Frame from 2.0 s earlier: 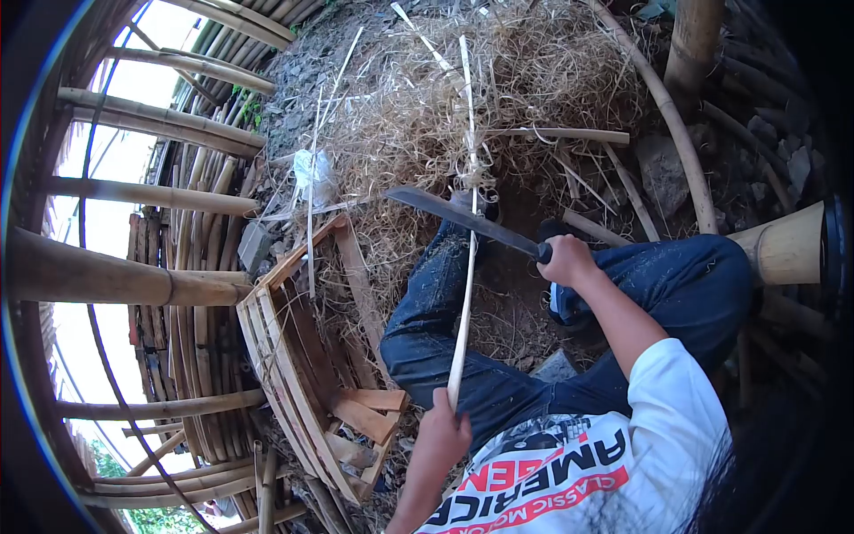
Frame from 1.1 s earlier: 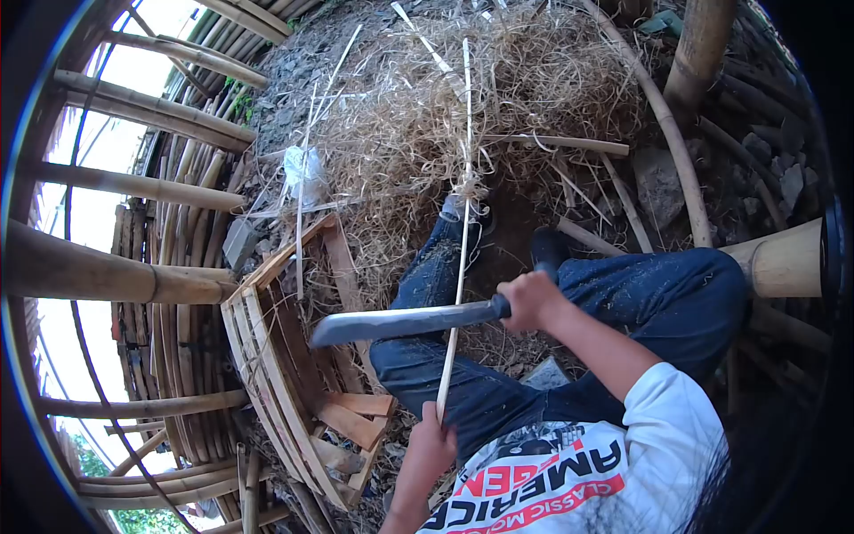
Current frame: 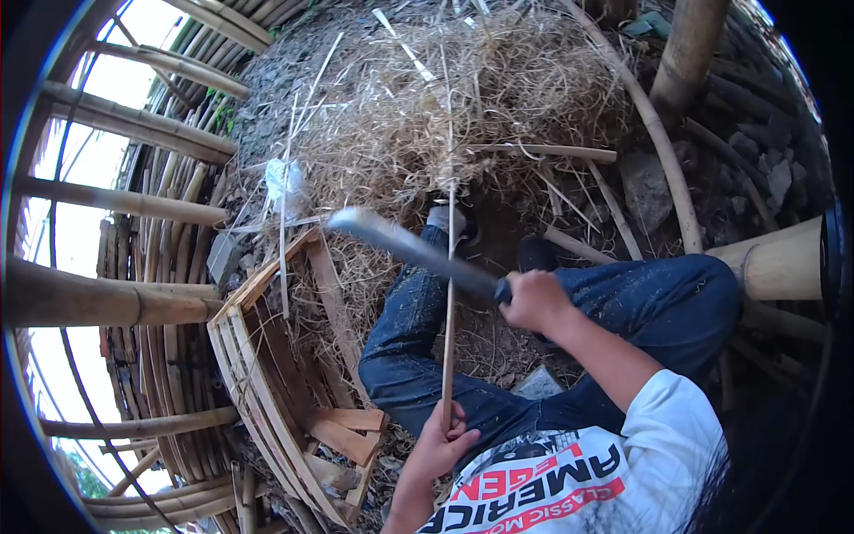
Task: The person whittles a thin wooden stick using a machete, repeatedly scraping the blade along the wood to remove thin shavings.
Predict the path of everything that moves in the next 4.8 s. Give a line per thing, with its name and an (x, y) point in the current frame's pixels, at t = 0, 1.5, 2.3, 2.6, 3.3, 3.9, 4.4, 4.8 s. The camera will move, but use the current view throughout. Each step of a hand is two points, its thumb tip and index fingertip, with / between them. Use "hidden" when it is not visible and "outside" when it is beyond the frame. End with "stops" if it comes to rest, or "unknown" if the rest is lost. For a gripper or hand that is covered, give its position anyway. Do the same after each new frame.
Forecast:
machete with black handle: (434, 260) (421, 323) (435, 284) (443, 257) (447, 258) (454, 242) (445, 309) (472, 236)
long thin bamboo stick: (451, 238) (446, 244) (454, 245) (452, 245) (454, 251) (463, 265) (463, 273) (463, 263)
left hand: (479, 430)/(462, 412) (449, 411)/(445, 416) (480, 418)/(460, 415) (475, 421)/(456, 420) (481, 434)/(464, 431) (502, 456)/(482, 454) (497, 458)/(479, 455) (493, 442)/(481, 445)
right hand: (505, 301)/(515, 284) (513, 331)/(513, 317) (515, 312)/(518, 301) (512, 299)/(515, 290) (522, 279)/(529, 267) (524, 272)/(527, 259) (520, 296)/(521, 280) (532, 276)/(541, 260)

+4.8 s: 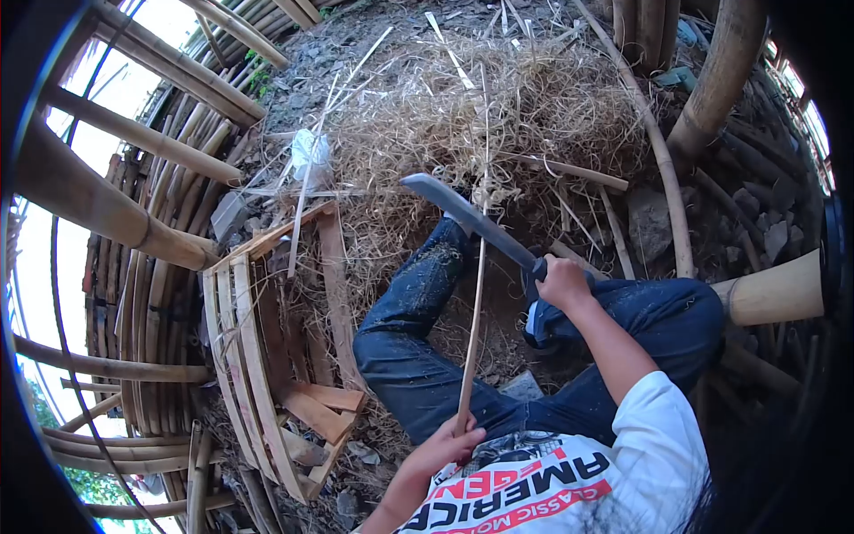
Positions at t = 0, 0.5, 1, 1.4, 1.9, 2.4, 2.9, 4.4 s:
machete with black handle: (488, 231) (456, 302) (464, 272) (472, 233) (472, 243) (479, 219) (492, 215) (474, 277)
long thin bamboo stick: (482, 248) (471, 235) (473, 234) (476, 228) (477, 228) (472, 233) (468, 236) (441, 282)
left hand: (483, 425)/(470, 427) (445, 386)/(459, 400) (450, 389)/(461, 401) (449, 393)/(446, 398) (438, 394)/(433, 396) (433, 389)/(429, 390) (449, 385)/(440, 391) (429, 401)/(410, 405)
right hand: (537, 277)/(547, 264) (519, 305)/(524, 287) (523, 283)/(526, 269) (525, 276)/(529, 265) (526, 271)/(530, 262) (535, 249)/(540, 244) (522, 273)/(529, 275) (494, 310)/(503, 324)

